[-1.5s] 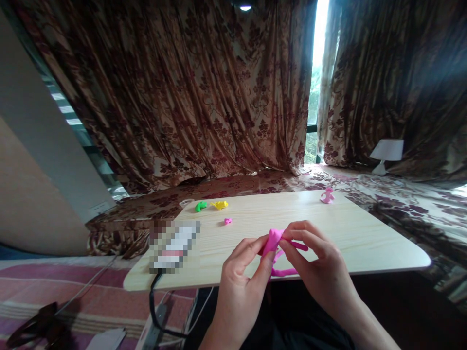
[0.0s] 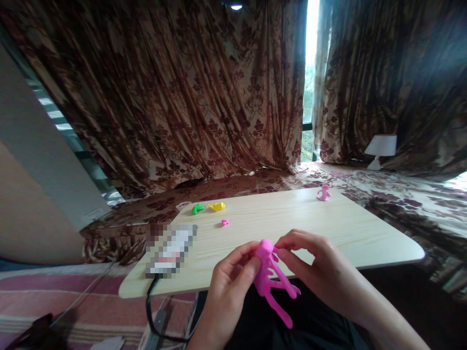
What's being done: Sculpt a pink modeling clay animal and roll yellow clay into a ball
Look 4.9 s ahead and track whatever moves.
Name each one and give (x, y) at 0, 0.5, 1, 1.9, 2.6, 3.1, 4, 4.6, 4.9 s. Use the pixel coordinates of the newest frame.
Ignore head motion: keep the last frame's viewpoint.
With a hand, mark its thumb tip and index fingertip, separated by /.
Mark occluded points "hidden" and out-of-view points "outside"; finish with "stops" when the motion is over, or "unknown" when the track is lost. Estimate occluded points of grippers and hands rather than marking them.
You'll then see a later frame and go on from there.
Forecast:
pink four-legged clay animal body: (264, 269) (266, 271) (265, 282) (258, 288) (255, 291) (254, 292) (248, 283) (252, 287) (253, 288)
left hand: (261, 258)/(261, 239) (262, 258)/(265, 243) (258, 257)/(268, 252) (257, 252)/(268, 257) (257, 250)/(270, 267) (260, 249)/(271, 263) (247, 246)/(258, 252) (249, 247)/(260, 257) (250, 248)/(260, 258)
right hand: (283, 253)/(277, 259) (282, 254)/(278, 257) (281, 256)/(274, 250) (280, 264)/(271, 265) (276, 264)/(267, 264) (280, 268)/(269, 268) (283, 266)/(272, 247) (291, 289)/(274, 275) (290, 285)/(273, 281)

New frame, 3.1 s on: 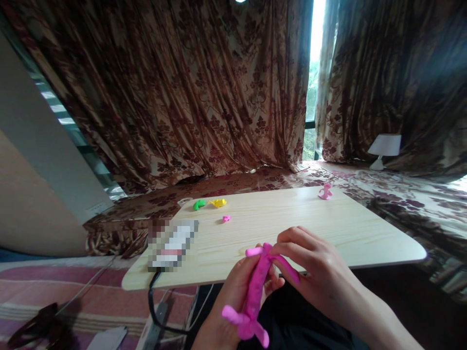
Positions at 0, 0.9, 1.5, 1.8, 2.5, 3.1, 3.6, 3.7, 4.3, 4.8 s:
pink four-legged clay animal body: (256, 287) (251, 278) (255, 281) (256, 282) (254, 279) (262, 278) (261, 277) (263, 277) (259, 253) (271, 225)
left hand: (262, 244)/(273, 259) (250, 242)/(260, 248) (251, 243)/(263, 252) (253, 243)/(263, 253) (250, 243)/(259, 250) (254, 247)/(261, 245) (255, 246)/(262, 245) (256, 247)/(263, 246) (265, 238)/(265, 236) (282, 225)/(284, 223)
right hand: (283, 264)/(272, 264) (286, 262)/(274, 243) (294, 285)/(277, 271) (293, 280)/(276, 276) (290, 282)/(282, 248) (289, 260)/(290, 272) (285, 274)/(281, 254) (287, 266)/(279, 258) (285, 267)/(282, 260) (284, 226)/(277, 217)

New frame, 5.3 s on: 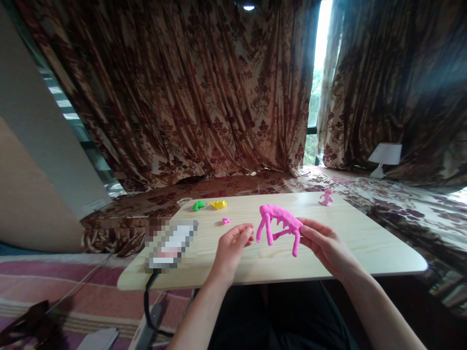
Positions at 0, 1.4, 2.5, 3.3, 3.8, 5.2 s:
pink four-legged clay animal body: (279, 216) (278, 220) (275, 222) (272, 221) (275, 220) (266, 232)
left hand: (253, 229)/(256, 226) (283, 255)/(277, 232) (291, 265)/(293, 276) (285, 245)/(285, 238) (275, 250)/(278, 242) (254, 238)/(259, 234)
right hand: (303, 227)/(294, 223) (301, 233)/(292, 224) (299, 236)/(295, 227) (296, 236)/(289, 233) (299, 235)/(293, 230) (283, 234)/(281, 229)

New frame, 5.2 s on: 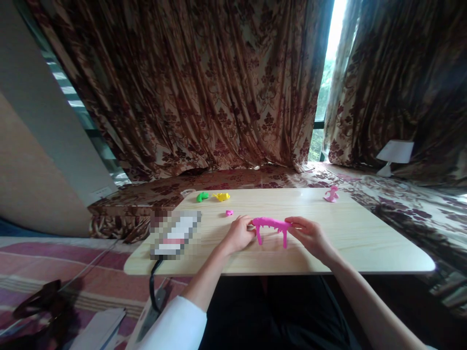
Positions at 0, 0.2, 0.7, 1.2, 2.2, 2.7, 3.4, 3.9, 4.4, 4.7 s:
left hand: (257, 230)/(263, 227) (253, 231)/(259, 223) (257, 230)/(254, 220) (259, 228)/(260, 222) (257, 228)/(258, 222) (252, 221)/(257, 223) (248, 217)/(252, 218) (257, 227)/(261, 224) (245, 231)/(248, 227) (244, 231)/(247, 227)
right hand: (289, 228)/(286, 222) (289, 229)/(286, 221) (289, 224)/(284, 221) (284, 231)/(278, 227) (286, 221)/(281, 214) (272, 227)/(264, 221) (273, 224)/(267, 218) (274, 220)/(267, 215) (278, 225)/(272, 217) (285, 222)/(281, 210)

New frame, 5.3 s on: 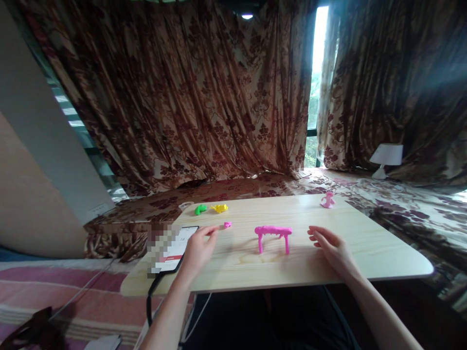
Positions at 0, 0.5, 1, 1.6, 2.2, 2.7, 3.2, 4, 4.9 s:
pink four-legged clay animal body: (273, 231) (273, 231) (273, 231) (280, 235) (277, 226) (264, 225) (263, 221) (261, 217) (266, 219)
small pink clay lump: (227, 225) (232, 224) (268, 284) (244, 253) (233, 239) hidden hidden hidden hidden
left hand: (220, 231)/(222, 229) (237, 228)/(237, 224) (261, 276)/(270, 285) (250, 258)/(252, 248) (237, 234)/(241, 220) (261, 230)/(264, 220) (260, 228)/(263, 217) (258, 225)/(259, 215) (264, 228)/(267, 226)
right hand: (314, 232)/(309, 229) (305, 258)/(299, 245) (273, 297)/(262, 275) (299, 253)/(289, 237) (287, 229)/(281, 228) (291, 223)/(283, 213) (282, 229)/(274, 225) (288, 227)/(288, 223) (283, 231)/(285, 226)

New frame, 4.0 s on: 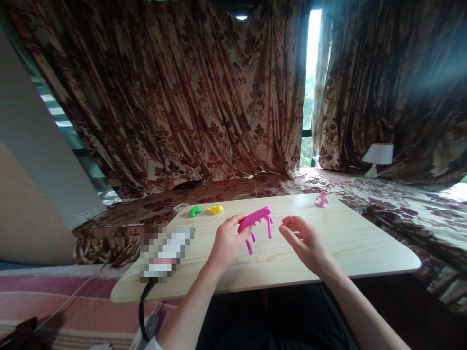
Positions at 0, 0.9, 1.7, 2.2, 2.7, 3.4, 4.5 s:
pink four-legged clay animal body: (255, 218) (259, 220) (262, 222) (261, 220) (262, 229) (264, 234) (264, 234)
small pink clay lump: hidden hidden hidden hidden (229, 241) (229, 241) (262, 291)
left hand: (252, 226)/(253, 216) (258, 229)/(261, 227) (260, 233)/(262, 233) (258, 227)/(261, 228) (261, 229)/(261, 231) (243, 222)/(242, 221) (259, 285)/(269, 280)
right hand: (281, 227)/(281, 223) (277, 231)/(279, 226) (280, 227)/(276, 226) (285, 230)/(287, 215) (298, 237)/(296, 231) (300, 240)/(295, 237) (264, 301)/(253, 281)

